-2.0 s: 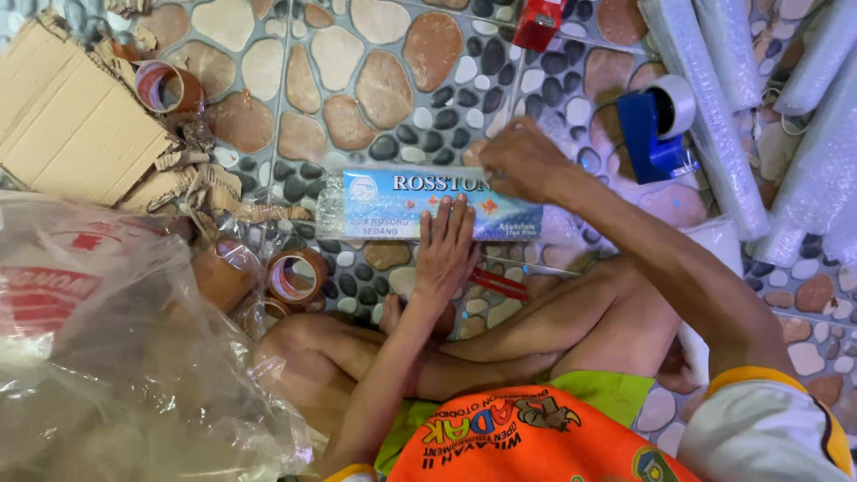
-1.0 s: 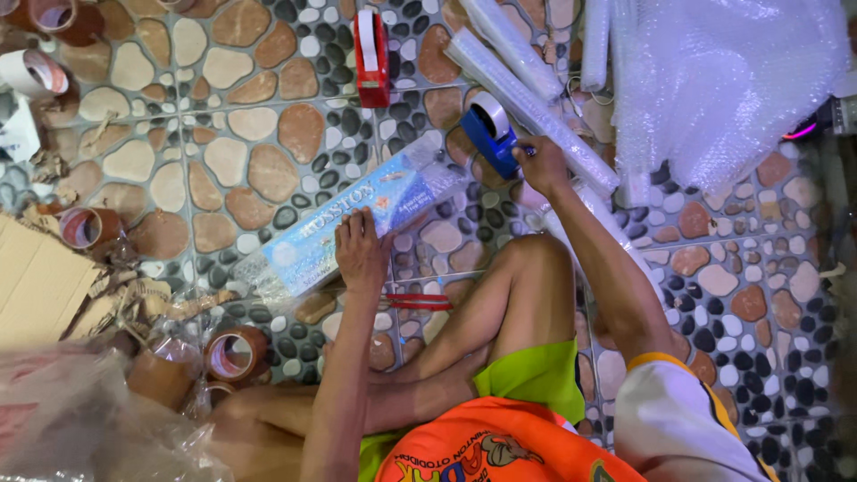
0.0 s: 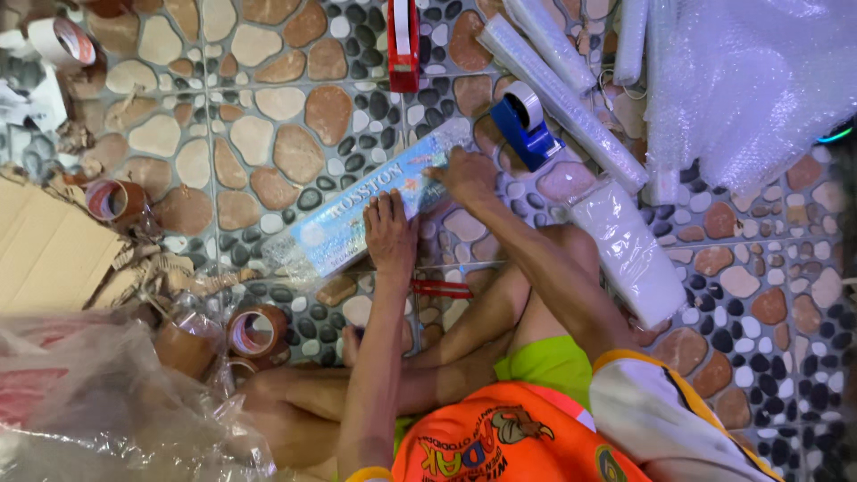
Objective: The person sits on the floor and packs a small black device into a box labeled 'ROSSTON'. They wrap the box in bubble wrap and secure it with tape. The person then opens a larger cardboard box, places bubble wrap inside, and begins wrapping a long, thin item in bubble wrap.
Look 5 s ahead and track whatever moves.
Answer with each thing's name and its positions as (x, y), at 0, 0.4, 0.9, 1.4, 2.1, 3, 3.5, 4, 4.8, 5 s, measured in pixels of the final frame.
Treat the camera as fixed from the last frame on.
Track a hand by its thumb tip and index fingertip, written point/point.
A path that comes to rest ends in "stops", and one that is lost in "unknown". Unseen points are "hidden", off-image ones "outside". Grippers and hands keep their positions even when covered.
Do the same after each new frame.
blue ROSSTON box in bubble wrap: (368, 201) (388, 213) (378, 218) (372, 227) (368, 236) (383, 207) (363, 245) (360, 247) (370, 244) (379, 240)
left hand: (422, 225)/(393, 199) (370, 243)/(361, 218) (344, 250)/(335, 235) (353, 258)/(340, 249) (374, 275)/(346, 259) (374, 236)/(325, 231) (376, 288)/(363, 264) (407, 291)/(386, 261) (414, 280)/(387, 257) (426, 272)/(393, 254)
right hand: (428, 183)/(454, 180) (552, 145)/(570, 130) (561, 161)/(561, 164) (561, 188)/(569, 188) (357, 253)/(379, 233) (406, 240)/(423, 212) (387, 296)/(379, 262) (359, 215)/(356, 178) (535, 156)/(551, 153) (536, 150)/(543, 144)

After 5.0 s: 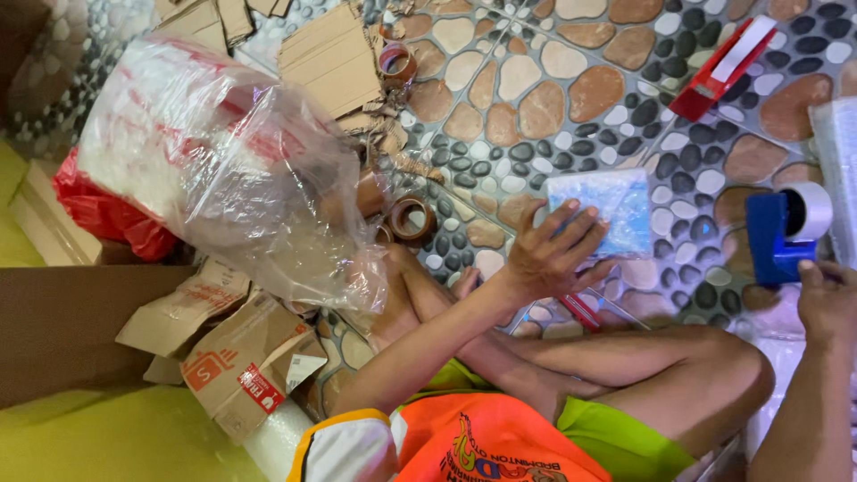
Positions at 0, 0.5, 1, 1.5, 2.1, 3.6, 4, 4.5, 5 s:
blue ROSSTON box in bubble wrap: (601, 213) (597, 209) (584, 220) (586, 215) (609, 211) (561, 198) (554, 195) (569, 207) (614, 209)
left hand: (619, 267)/(604, 232) (612, 247)/(597, 239) (612, 263)/(579, 239) (572, 267)/(563, 233) (569, 246)/(563, 227) (500, 178)/(461, 166) (649, 196)/(618, 171) (657, 199)/(622, 178) (582, 222)/(570, 184)
right hand: (798, 252)/(811, 253) (790, 304)/(810, 318) (586, 220)/(635, 223) (804, 262)/(825, 253) (789, 302)/(828, 320) (624, 257)/(677, 246) (652, 220)/(650, 228) (654, 205)/(634, 235) (620, 244)/(639, 221)

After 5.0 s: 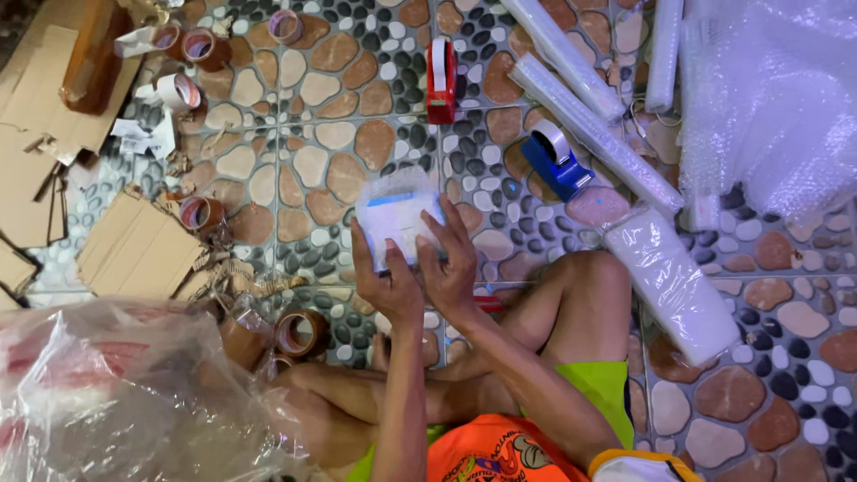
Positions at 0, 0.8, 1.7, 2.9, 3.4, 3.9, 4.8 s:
blue ROSSTON box in bubble wrap: (402, 225) (375, 246) (392, 242) (376, 257) (377, 276) (378, 265) (391, 272)
left hand: (391, 247)/(360, 228) (410, 300)/(392, 270) (439, 273)/(411, 254) (421, 294)/(392, 276) (407, 287)/(377, 290) (398, 274)/(333, 279) (427, 327)/(371, 264)
right hand: (423, 247)/(423, 222) (384, 272)/(390, 190) (525, 176)/(522, 163) (373, 262)/(415, 242) (565, 172)/(570, 160) (596, 198)/(627, 189) (383, 292)/(379, 220)

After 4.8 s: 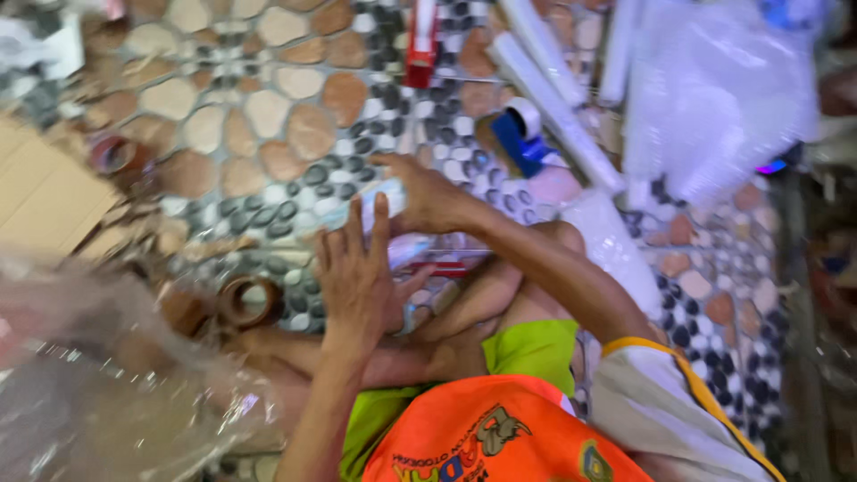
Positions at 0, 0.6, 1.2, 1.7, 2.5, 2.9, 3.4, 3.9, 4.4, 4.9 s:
blue ROSSTON box in bubble wrap: (375, 225) (380, 212) (395, 207) (393, 204) (393, 204) (393, 204) (393, 204) (393, 204) (392, 212) (386, 192)
brown packing tape roll: (250, 300) (250, 300) (237, 304) (345, 274) (386, 287) (398, 278) (411, 285) (243, 259) (287, 263) (314, 236)
left hand: (423, 276)/(378, 204) (343, 203)/(302, 199) (287, 264)/(238, 282) (372, 306)/(357, 313) (418, 325)/(405, 342) (431, 317)/(416, 330) (433, 319)/(422, 308) (288, 260)/(266, 250) (310, 253)/(299, 246) (293, 211)/(295, 185)
right hand: (375, 240)/(369, 167) (453, 180)/(466, 177) (442, 176)/(474, 145) (389, 287)/(393, 228) (419, 308)/(435, 244) (443, 283)/(458, 238) (447, 301)/(441, 271) (498, 145)/(505, 149) (466, 180)/(471, 179) (449, 188)/(442, 203)

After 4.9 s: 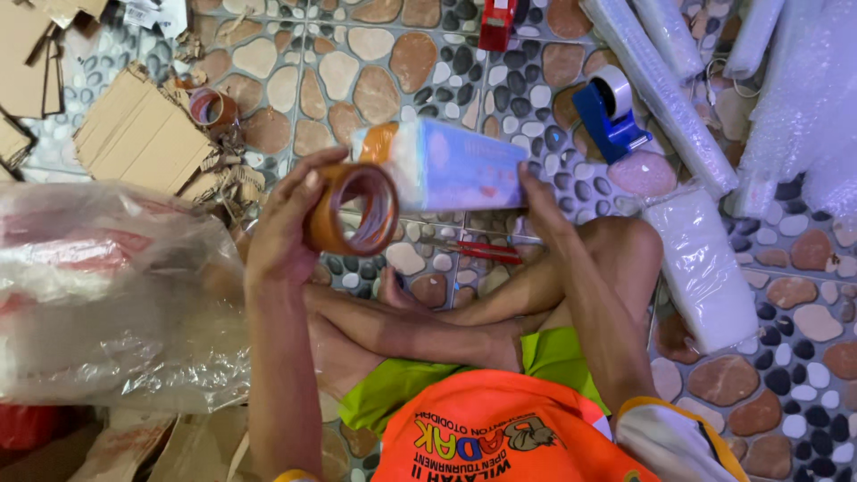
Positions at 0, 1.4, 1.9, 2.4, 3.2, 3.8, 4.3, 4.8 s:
blue ROSSTON box in bubble wrap: (449, 166) (383, 126) (388, 135) (461, 148) (387, 147) (486, 147) (398, 163) (409, 148)
brown packing tape roll: (354, 209) (477, 197) (492, 194) (454, 76) (494, 197) (546, 167) (530, 195) (538, 181)
left hand: (327, 184)/(339, 155) (326, 96)/(300, 83) (443, 214)/(500, 168) (425, 106)/(410, 73) (464, 210)/(490, 174) (433, 202)/(483, 97) (326, 183)/(345, 111) (478, 213)/(529, 166)
right hand: (516, 169)/(509, 183) (451, 198)/(475, 212) (486, 199)/(484, 197) (451, 79)/(462, 93) (475, 199)/(493, 210) (514, 173)/(538, 185) (500, 203)/(522, 206) (517, 190)/(538, 199)

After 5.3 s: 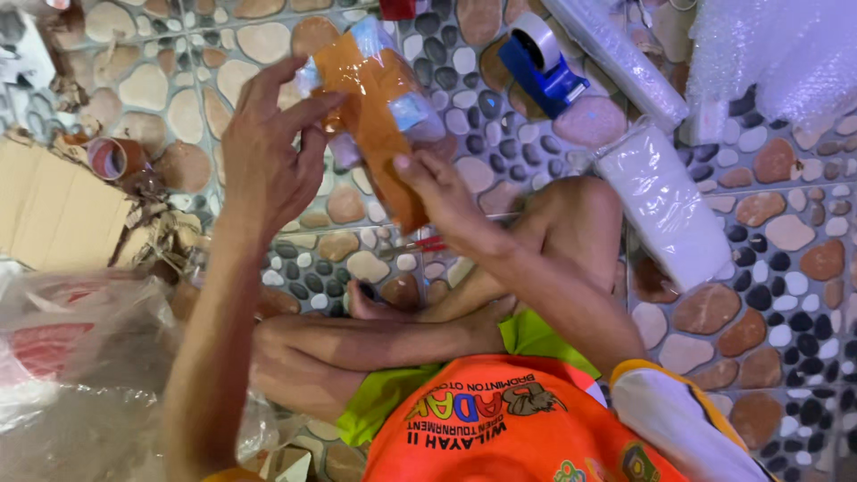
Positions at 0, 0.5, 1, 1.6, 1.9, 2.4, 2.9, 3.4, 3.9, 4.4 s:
blue ROSSTON box in bubble wrap: (368, 94) (366, 88) (371, 98) (371, 98) (371, 98) (371, 98) (371, 98) (371, 98) (519, 156) (286, 38)
brown packing tape roll: (408, 198) (322, 175) (337, 199) (340, 218) (339, 214) (351, 192) (322, 213) (298, 228) (318, 239) (317, 226)
red utility knife: (428, 244) (428, 244) (419, 250) (360, 170) (343, 170) (388, 187) (425, 201) (455, 213) (450, 245) (450, 245)
left hand: (311, 137)/(344, 96) (340, 146)/(298, 112) (335, 138)/(327, 178) (330, 177)/(329, 171) (321, 184)/(324, 180) (352, 186)/(330, 154) (349, 180)/(337, 132) (330, 223)/(301, 188) (437, 150)/(415, 150) (357, 223)/(301, 215)
right hand: (402, 169)/(391, 171) (360, 157)/(362, 67) (412, 263)/(406, 231) (373, 221)/(351, 203) (356, 205)/(351, 204) (395, 204)/(398, 205) (416, 210)/(400, 190) (445, 238)/(440, 216) (597, 145)/(628, 109) (356, 60)/(396, 64)

